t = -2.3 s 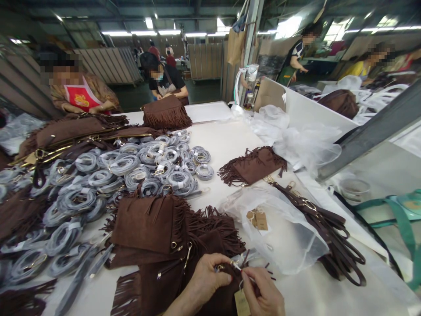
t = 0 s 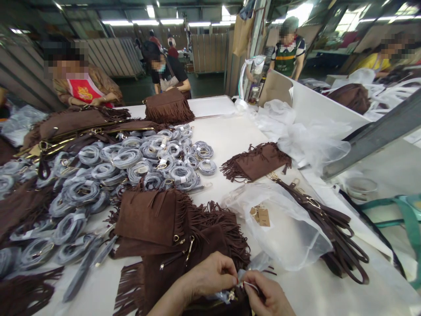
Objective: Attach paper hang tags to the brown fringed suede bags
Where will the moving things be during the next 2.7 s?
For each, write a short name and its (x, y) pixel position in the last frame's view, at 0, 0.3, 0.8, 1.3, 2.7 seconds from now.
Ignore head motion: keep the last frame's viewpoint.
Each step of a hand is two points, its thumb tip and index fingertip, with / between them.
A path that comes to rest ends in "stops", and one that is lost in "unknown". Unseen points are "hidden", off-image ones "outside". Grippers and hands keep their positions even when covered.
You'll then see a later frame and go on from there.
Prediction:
left hand: (233, 284)/(238, 288) (235, 285)/(238, 286) (235, 284)/(238, 283) (239, 286)/(238, 283) (240, 266)/(233, 268)
right hand: (246, 284)/(242, 295) (246, 283)/(242, 293) (245, 282)/(241, 292) (246, 282)/(241, 292) (237, 258)/(234, 269)

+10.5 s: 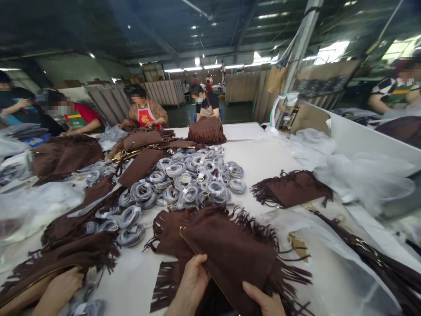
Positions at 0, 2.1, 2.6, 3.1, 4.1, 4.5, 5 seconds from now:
brown fringed suede bag: (234, 259) (260, 269) (260, 269) (255, 284) outside stops

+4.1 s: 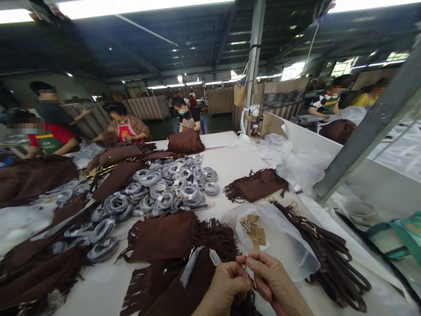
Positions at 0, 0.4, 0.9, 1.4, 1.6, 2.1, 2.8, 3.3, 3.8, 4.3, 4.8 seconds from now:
brown fringed suede bag: (187, 291) (187, 291) (187, 291) (193, 281) (194, 282) (198, 280) (203, 292) (198, 285) (202, 284) (200, 286) (199, 286)
kraft paper hang tag: hidden hidden hidden hidden (227, 286) (241, 266) (234, 249) (233, 248) (235, 247) (233, 249) (230, 250)
left hand: (253, 280)/(246, 285) (237, 285)/(235, 283) (223, 307)/(219, 297) (195, 264)/(201, 258) (200, 259)/(210, 245) (165, 245)/(167, 240) (114, 256)/(125, 256) (209, 264)/(207, 262) stops

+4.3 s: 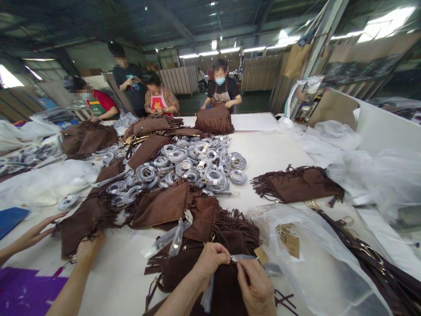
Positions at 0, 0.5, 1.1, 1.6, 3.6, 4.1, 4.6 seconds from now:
brown fringed suede bag: (224, 292) (222, 292) (223, 293) (223, 293) outside stops
kraft paper hang tag: (261, 255) (258, 257) (260, 257) (261, 257) hidden (253, 271) (253, 271)
left hand: (229, 261)/(231, 259) (230, 261)/(231, 260) (229, 261)/(230, 260) (230, 263)/(230, 259) (236, 313)/(233, 298) (226, 297)/(229, 300) (224, 303)/(228, 305)

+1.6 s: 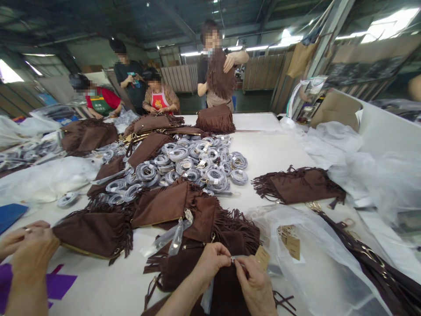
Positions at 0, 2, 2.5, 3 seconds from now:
brown fringed suede bag: (224, 294) outside stops
kraft paper hang tag: (262, 258) hidden (254, 273) (254, 272)
left hand: (230, 263)/(231, 259) (236, 315)/(234, 300) (226, 298)/(230, 301) (225, 304)/(229, 306)

